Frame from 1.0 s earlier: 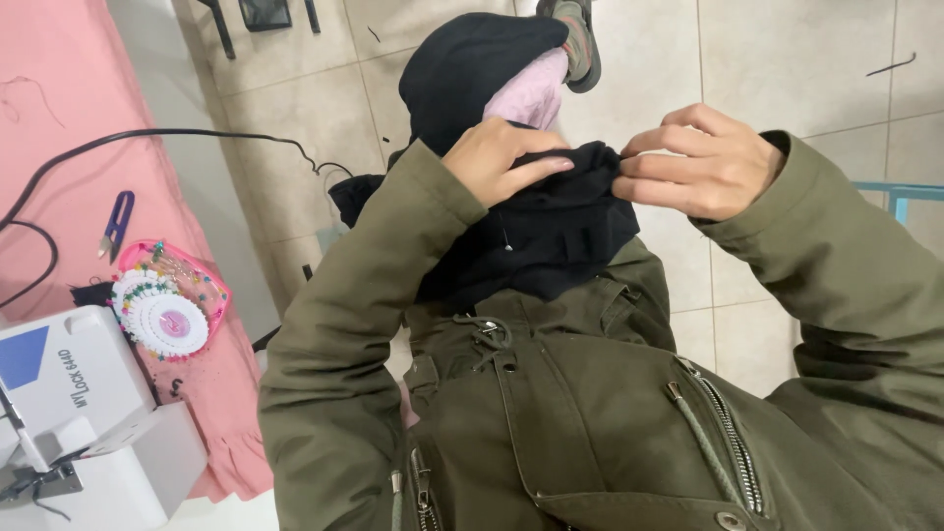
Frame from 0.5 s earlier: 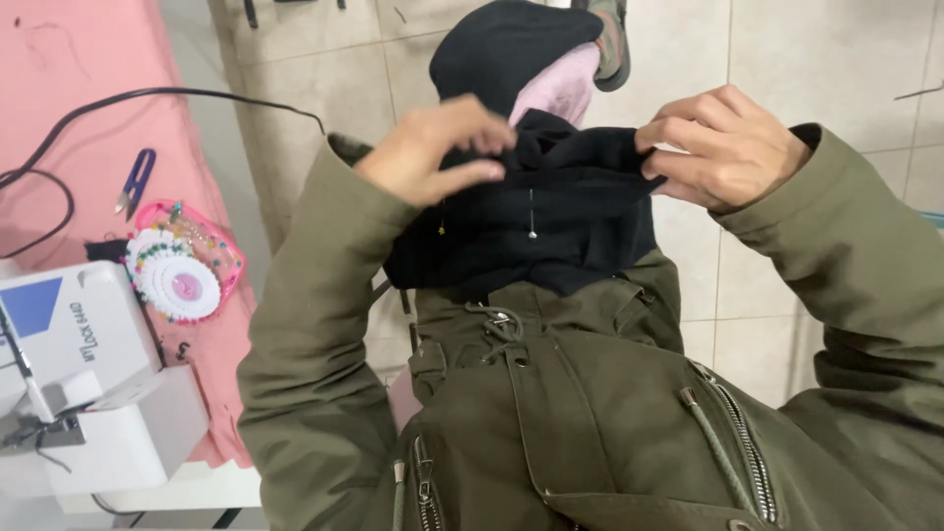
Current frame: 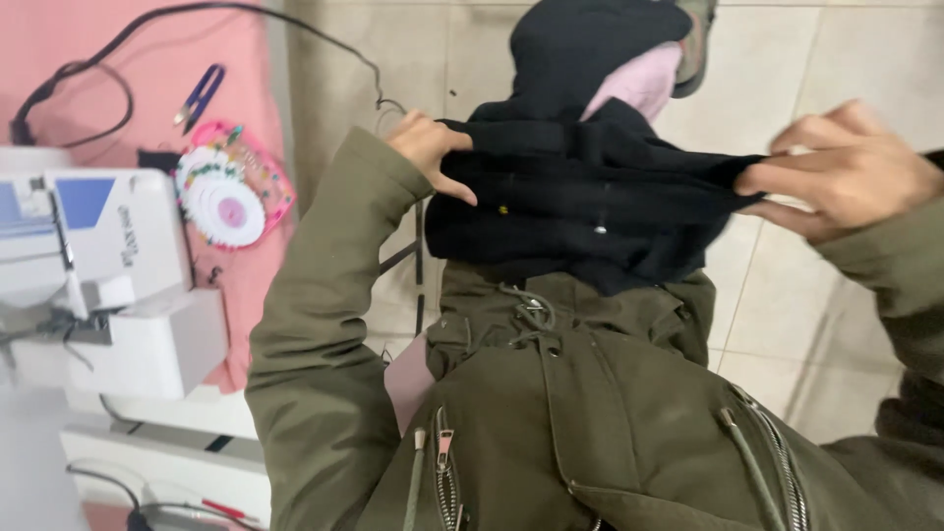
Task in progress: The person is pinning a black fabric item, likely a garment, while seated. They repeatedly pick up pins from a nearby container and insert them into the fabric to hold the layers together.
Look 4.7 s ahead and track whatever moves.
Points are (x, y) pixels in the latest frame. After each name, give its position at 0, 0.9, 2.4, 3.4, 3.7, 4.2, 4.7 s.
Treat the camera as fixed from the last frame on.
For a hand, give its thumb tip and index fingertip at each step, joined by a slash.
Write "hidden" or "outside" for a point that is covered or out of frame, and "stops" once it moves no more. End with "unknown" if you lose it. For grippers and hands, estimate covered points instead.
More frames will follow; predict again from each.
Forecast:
black fabric garment: (568, 177) (588, 179) (586, 188) (629, 194) (629, 168) (558, 160) (565, 218)
left hand: (470, 203)/(468, 149) (467, 180)/(461, 159) (400, 245)/(431, 222) (144, 353)/(92, 323) (302, 276)/(277, 242) (420, 245)/(396, 215) (337, 346)/(346, 325)
right hand: (759, 215)/(755, 189) (797, 253)/(799, 232) (814, 202)/(824, 183) outside outside (770, 107)/(743, 101) unknown

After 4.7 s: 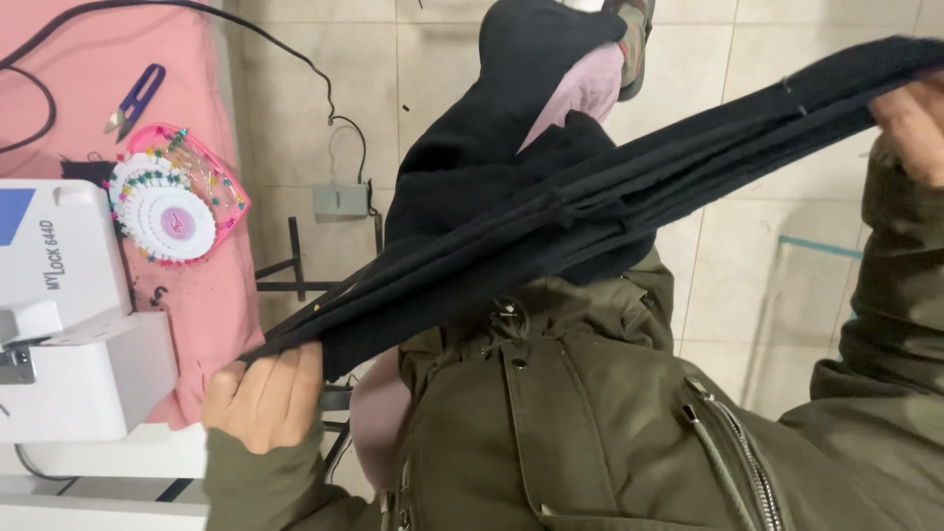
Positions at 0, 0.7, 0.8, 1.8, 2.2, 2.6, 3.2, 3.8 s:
black fabric garment: (531, 207) (520, 178) (518, 177) (534, 169) (539, 165) (531, 162) stops
left hand: (305, 354)/(314, 331) (391, 278)/(397, 230) (395, 285)/(415, 224) (422, 130)/(427, 117) (416, 154)/(414, 144) (423, 161)/(435, 139) (422, 151)/(430, 134) (412, 149)/(418, 132)

